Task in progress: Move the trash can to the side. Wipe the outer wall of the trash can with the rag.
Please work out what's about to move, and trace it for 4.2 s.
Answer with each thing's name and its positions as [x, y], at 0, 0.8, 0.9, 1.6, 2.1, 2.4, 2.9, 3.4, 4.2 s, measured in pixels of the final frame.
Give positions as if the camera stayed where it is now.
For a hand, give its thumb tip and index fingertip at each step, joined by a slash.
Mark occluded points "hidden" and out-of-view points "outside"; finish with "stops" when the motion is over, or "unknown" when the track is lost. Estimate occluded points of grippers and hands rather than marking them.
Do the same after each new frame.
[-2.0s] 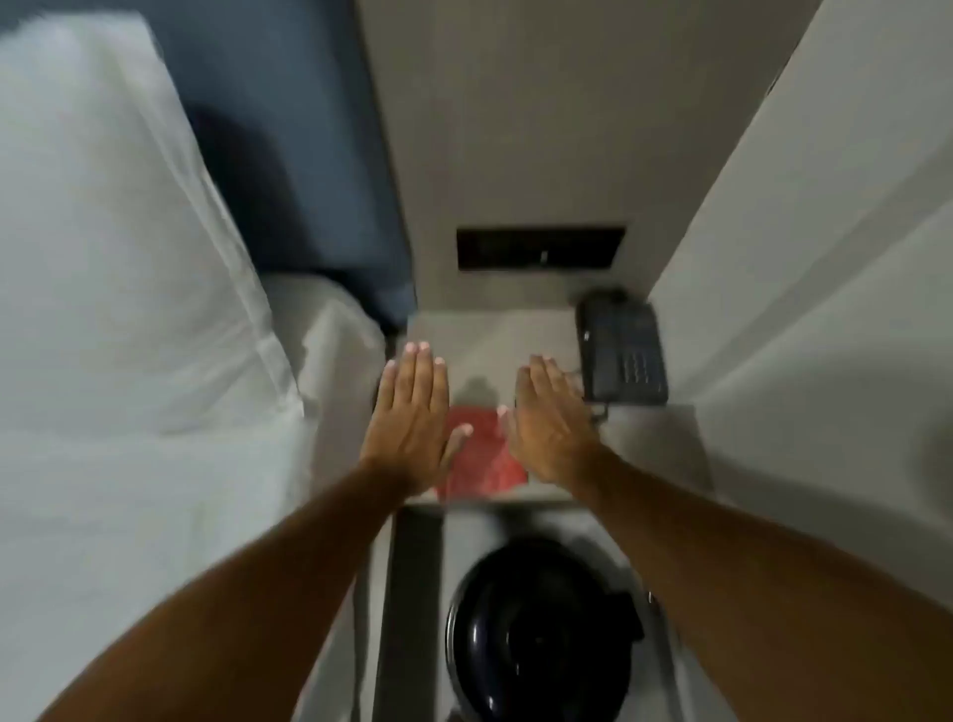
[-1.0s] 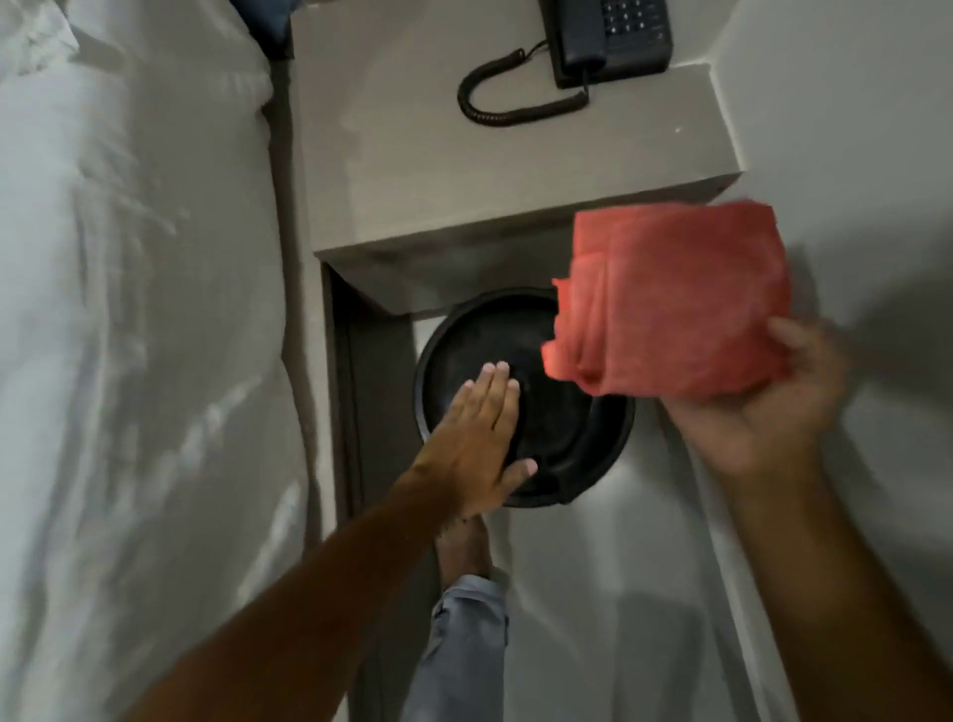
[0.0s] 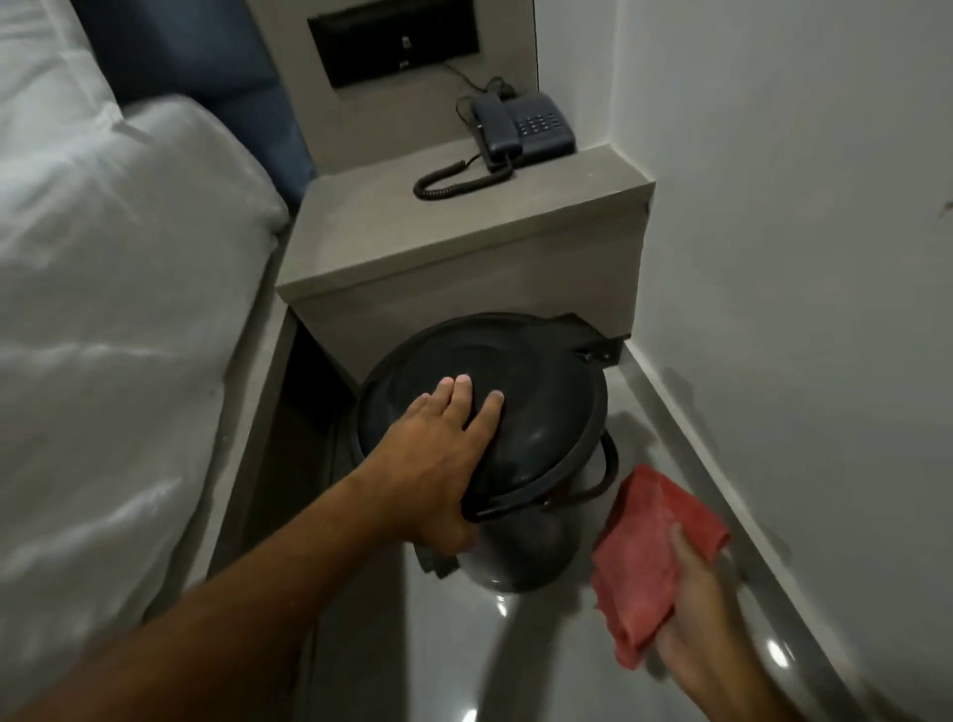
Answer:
red rag: [648, 558] [605, 424] [603, 423] [584, 405] [635, 461] [633, 381] [664, 449] [663, 484] [632, 423]
black pedal trash can: [494, 439] [498, 464] [500, 466] [539, 441] [541, 437] [541, 445] [552, 485] [533, 462] [524, 441]
left hand: [486, 530]/[500, 383] [469, 385]/[464, 353] [455, 414]/[456, 348] [559, 323]/[508, 329] [555, 324]/[513, 336] [549, 345]/[519, 331] [511, 431]/[518, 331] [479, 414]/[509, 340] [505, 388]/[486, 315]
right hand: [665, 512]/[641, 526] [595, 431]/[608, 417] [594, 425]/[608, 415] [525, 459]/[545, 389] [561, 495]/[582, 435] [622, 370]/[625, 376] [657, 441]/[634, 460] [640, 488]/[655, 475] [555, 372]/[590, 342]

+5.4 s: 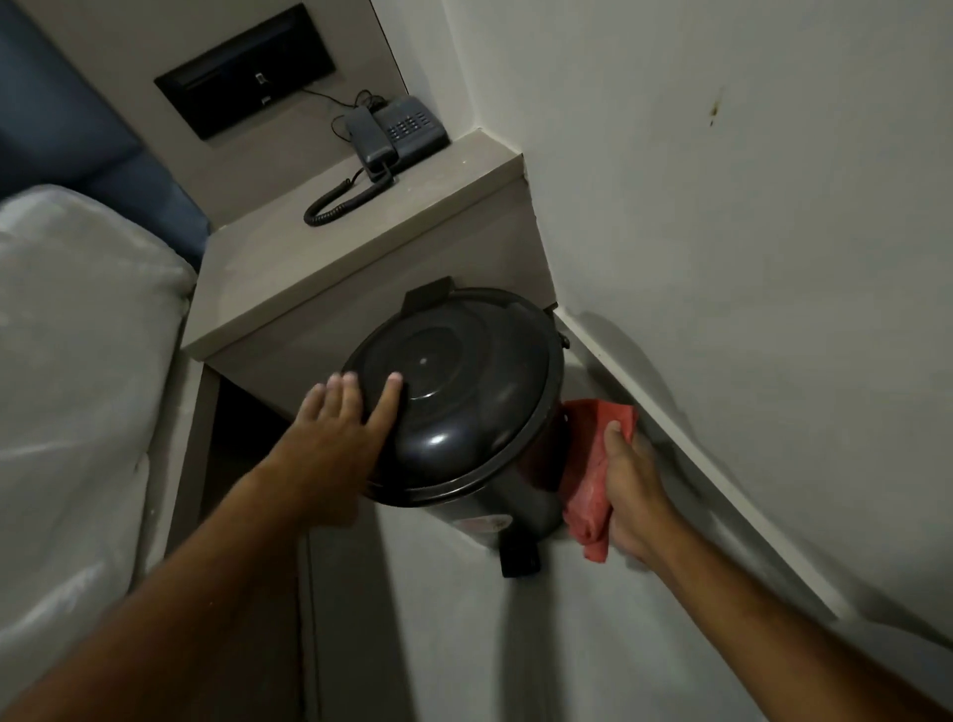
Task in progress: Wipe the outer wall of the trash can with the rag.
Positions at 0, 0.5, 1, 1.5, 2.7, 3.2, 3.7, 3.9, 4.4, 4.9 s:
red rag: [590, 473] [614, 477] [610, 459] [514, 366] [473, 352] [477, 283] [582, 399] [472, 456] [460, 447] [601, 412]
black pedal trash can: [465, 417] [503, 404] [488, 420] [468, 434] [453, 436] [495, 416] [482, 419] [473, 427] [471, 428] [465, 422]
left hand: [373, 510]/[390, 362] [506, 456]/[468, 361] [473, 516]/[413, 422] [393, 421]/[372, 386] [343, 462]/[332, 397] [406, 430]/[404, 351] [396, 415]/[384, 380] [371, 424]/[348, 402] [363, 427]/[343, 406] [381, 438]/[368, 390]
right hand: [607, 423]/[593, 416] [620, 434]/[603, 414] [612, 423]/[595, 398] [496, 379]/[501, 341] [459, 362]/[462, 340] [460, 275]/[462, 317] [534, 417]/[556, 367] [438, 509]/[411, 464] [411, 506]/[403, 437] [557, 372]/[577, 357]

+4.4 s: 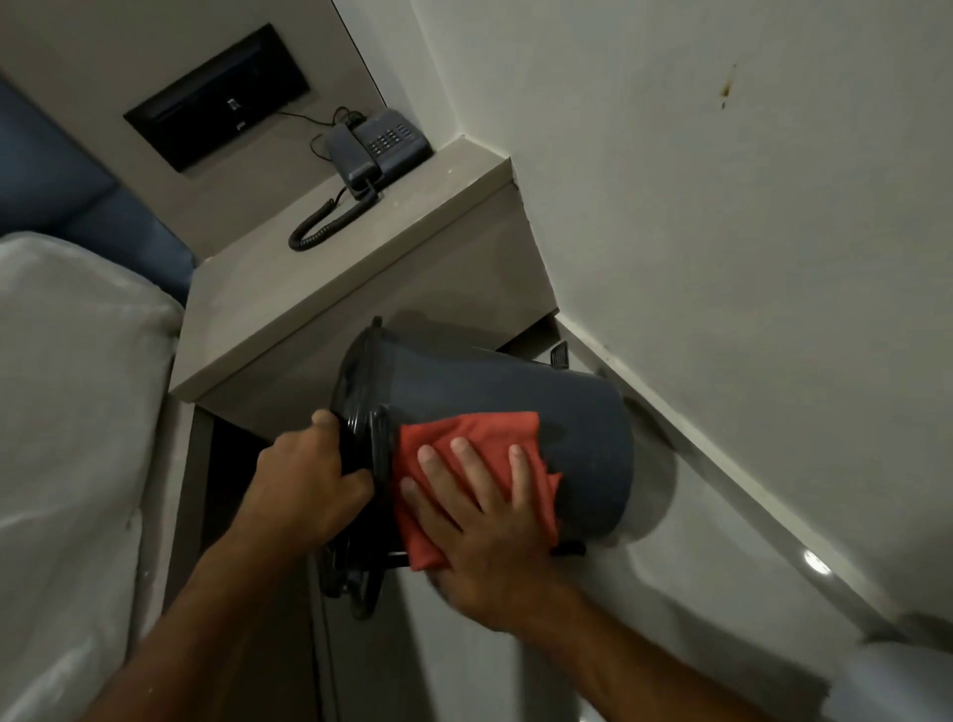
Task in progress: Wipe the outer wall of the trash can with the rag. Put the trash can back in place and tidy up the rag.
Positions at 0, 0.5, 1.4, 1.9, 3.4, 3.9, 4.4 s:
red rag: [471, 476] [616, 424] [529, 381] [502, 462] [464, 216] outside [62, 91]
black pedal trash can: [479, 447] [473, 441] [483, 430] [479, 433] [457, 424] [483, 468] [483, 468]
left hand: [364, 465]/[341, 444] [384, 476]/[366, 425] [409, 469]/[371, 401] [389, 455]/[345, 441] [430, 348]/[450, 368] outside [15, 129]/[3, 92]
right hand: [423, 545]/[408, 472] [566, 386]/[585, 366] [502, 399]/[510, 350] [486, 524]/[442, 490] [508, 160]/[457, 176] outside [131, 73]/[120, 53]

